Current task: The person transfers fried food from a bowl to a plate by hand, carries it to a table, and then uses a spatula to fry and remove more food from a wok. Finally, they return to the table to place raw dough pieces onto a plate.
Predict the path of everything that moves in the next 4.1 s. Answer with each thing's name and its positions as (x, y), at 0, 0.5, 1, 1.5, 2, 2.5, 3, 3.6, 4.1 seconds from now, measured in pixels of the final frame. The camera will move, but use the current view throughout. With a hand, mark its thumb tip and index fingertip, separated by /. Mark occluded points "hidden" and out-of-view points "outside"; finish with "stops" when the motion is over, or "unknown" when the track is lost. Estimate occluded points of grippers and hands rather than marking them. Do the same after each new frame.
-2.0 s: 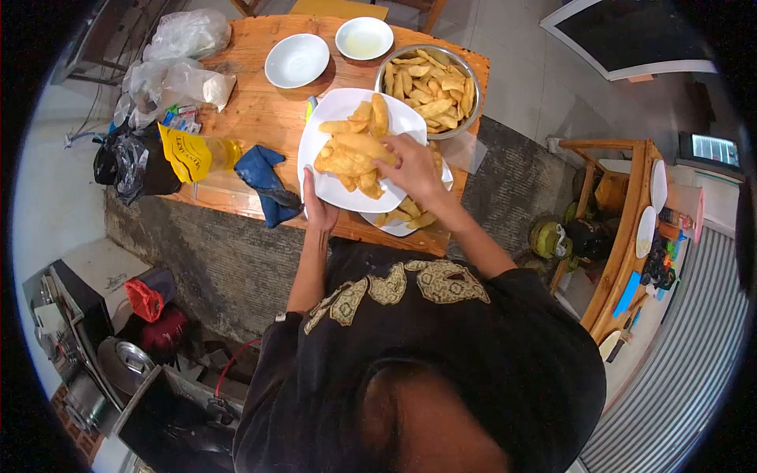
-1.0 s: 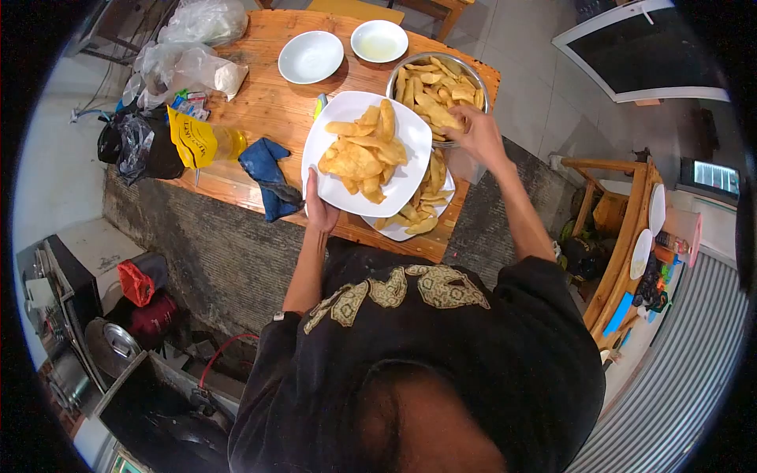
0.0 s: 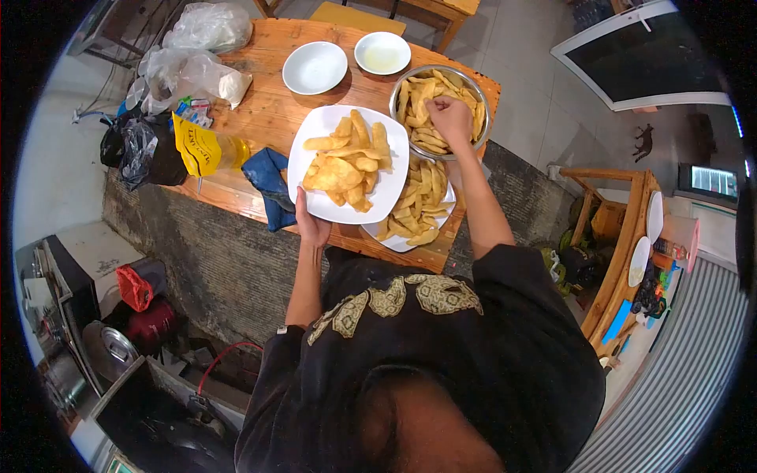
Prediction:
white square plate: (348, 164) (365, 166) (369, 167) (372, 167) (368, 166) (381, 159) (379, 168) (373, 160) (368, 159)
oblong fried fritter: (381, 142) hidden hidden hidden (410, 162) (422, 155) (426, 170) (419, 158) (415, 155)
long fried fritter: (423, 103) (366, 157) hidden hidden hidden hidden hidden hidden hidden
long fried fritter: hidden (417, 101) (408, 102) (376, 158) (376, 163) (384, 167) (392, 172) (385, 162) hidden
long fried fritter: hidden hidden hidden hidden (415, 99) (394, 137) (398, 157) (387, 144) (382, 144)
long fried fritter: hidden hidden hidden hidden hidden hidden (423, 87) (430, 74) (363, 157)
left hand: (298, 188)/(315, 174) (310, 179)/(329, 167) unknown
right hand: (426, 103)/(432, 107) (378, 140)/(390, 140) (406, 99)/(417, 103) (382, 150)/(385, 144) (419, 85)/(422, 75) (400, 120)/(400, 122) (432, 84)/(442, 83) (448, 78)/(446, 78) (438, 108)/(446, 104)

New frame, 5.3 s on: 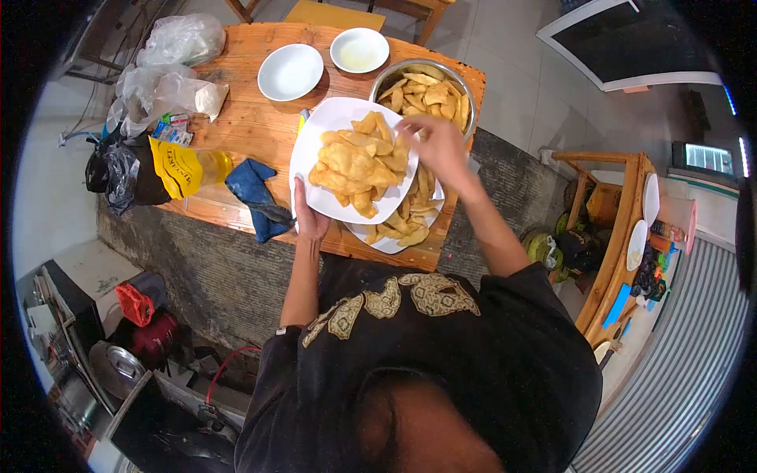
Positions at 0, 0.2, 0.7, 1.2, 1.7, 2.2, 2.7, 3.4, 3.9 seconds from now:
white square plate: (354, 161) (344, 166) (342, 168) (369, 171) (369, 173) (356, 171) (349, 176) (342, 175) (364, 175)
oblong fried fritter: (400, 154) (388, 154) (387, 156) (417, 171) (414, 175) (401, 163) (394, 167) (383, 165) hidden
long fried fritter: hidden hidden (449, 111) (383, 114) (357, 139) (340, 137) (331, 143) (318, 147) hidden
pale fried fritter: hidden hidden hidden hidden hidden hidden hidden (442, 82) (365, 158)
left hand: (296, 179)/(314, 163) (286, 189)/(304, 172) (286, 191)/(305, 174) (307, 179)/(326, 166) (306, 185)/(326, 172) (293, 188)/(312, 172) (288, 195)/(307, 178) (283, 197)/(302, 180) (303, 184)/(322, 171)
right hand: (400, 135)/(407, 124) (457, 120)/(472, 101) (451, 121)/(455, 111) (403, 105)/(407, 97) (402, 126)/(411, 113) (458, 117)/(462, 106) (433, 110)/(440, 105) (451, 83)/(451, 85) (377, 143)/(383, 137)

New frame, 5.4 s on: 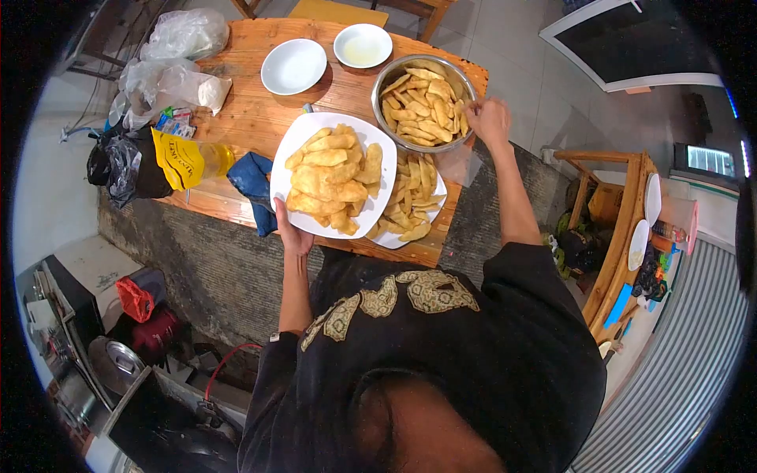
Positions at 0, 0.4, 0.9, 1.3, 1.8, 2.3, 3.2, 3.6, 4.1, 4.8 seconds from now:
white square plate: (334, 175) (341, 170) (364, 166) (373, 171) (350, 178) (317, 177) (346, 190) (340, 194) (313, 204) (256, 263)
oblong fried fritter: (373, 164) (380, 159) (406, 162) (400, 169) (392, 178) (354, 165) (374, 180) (382, 187) (354, 190) (284, 238)
pale fried fritter: (325, 157) (335, 152) (365, 147) hidden hidden hidden hidden hidden hidden hidden
wide fried fritter: hidden (457, 109) (432, 102) (356, 152) (337, 164) hidden hidden hidden hidden hidden
narrow fried fritter: hidden hidden hidden hidden (453, 92) (453, 94) (304, 211) (291, 209) (271, 230) (231, 299)
left hand: (275, 199)/(294, 182) (282, 191)/(301, 175) (303, 179)/(323, 167) (313, 174)/(336, 164) (286, 194)/(308, 180) (260, 207)/(276, 189) (287, 210)/(305, 191) (279, 216)/(300, 198) (260, 237)/(275, 217) (223, 313)/(232, 286)
right hand: (467, 109)/(474, 107) (456, 121)/(469, 111) (444, 103)/(445, 99) (369, 147)/(375, 142) (464, 97)/(473, 89) (453, 84)/(462, 83) (294, 190)/(301, 183) (370, 92)/(378, 93) (419, 84)/(414, 83) (443, 88)/(452, 82)

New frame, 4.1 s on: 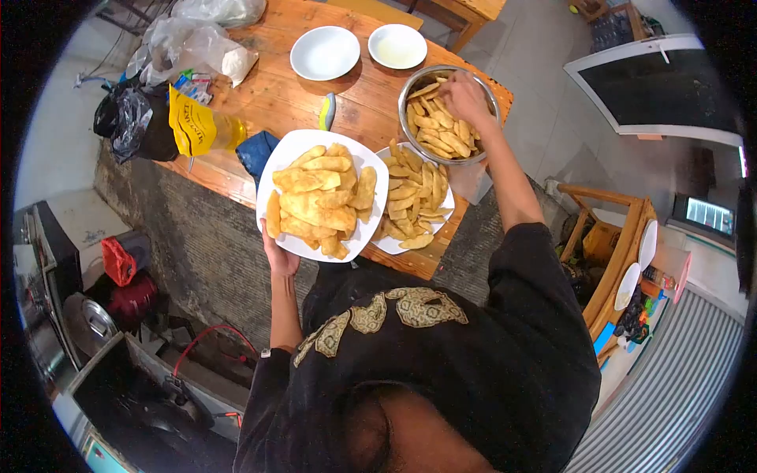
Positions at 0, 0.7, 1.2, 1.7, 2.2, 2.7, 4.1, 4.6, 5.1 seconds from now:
white square plate: (322, 195) (246, 249) (214, 296) (199, 344) (227, 409) (231, 410) (300, 385) (297, 379) (199, 332)
oblong fried fritter: (365, 188) (285, 225) hidden hidden hidden hidden hidden hidden hidden
narrow fried fritter: (273, 214) (219, 279) (228, 329) (240, 371) (253, 406) (270, 401) (301, 355) (303, 352) (205, 300)
left hand: (261, 220)/(280, 202) (209, 292)/(222, 266) (195, 337)/(207, 307) (201, 362)/(200, 336) (262, 420)/(246, 400) (280, 409)/(266, 397) (292, 348)/(309, 353) (295, 346)/(314, 350) (206, 302)/(234, 314)
right hand: (449, 95)/(444, 93) (471, 104)/(480, 100) (486, 105)/(477, 104) (206, 369)/(185, 370) (163, 368)/(161, 365) (178, 275)/(178, 278) (252, 389)/(252, 387) (319, 409)/(326, 419) (247, 358)/(258, 366)

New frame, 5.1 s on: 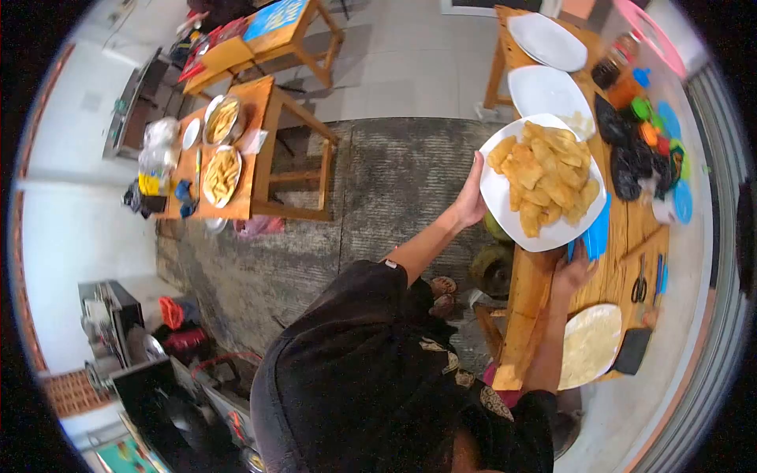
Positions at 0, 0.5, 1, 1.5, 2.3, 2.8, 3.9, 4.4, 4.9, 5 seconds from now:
white square plate: (542, 182) (452, 64) (499, 28) (604, 2) (636, 24) (657, 18) hidden hidden hidden hidden
narrow fried fritter: (500, 154) (408, 60) (462, 14) hidden hidden hidden hidden hidden hidden hidden
left hand: (504, 106)/(526, 116) (395, 59)/(415, 66) (450, 8)/(467, 21) outside outside/(608, 2) (662, 75)/(671, 92) unknown
right hand: (583, 210)/(593, 200) (584, 201)/(591, 195) (573, 218)/(586, 217) (591, 213)/(602, 218) (587, 192)/(594, 199) (603, 202)/(601, 181) outside outside unknown

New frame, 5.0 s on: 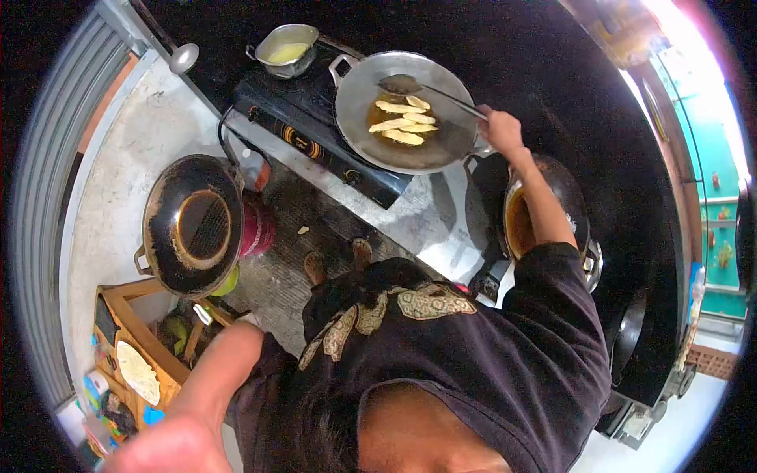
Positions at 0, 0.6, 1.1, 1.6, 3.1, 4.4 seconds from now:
long metal spatula: (433, 92) (448, 115) (442, 122) (467, 150) (478, 147) (487, 158)
batch of pale dough strips: (403, 121) (395, 129) (378, 128) (392, 123) (408, 123) (402, 120)
right hand: (480, 120)/(480, 109) (501, 125)/(504, 127) (491, 138)/(493, 138) (487, 161)/(490, 152) (486, 147)/(492, 143) (500, 158)/(508, 157)

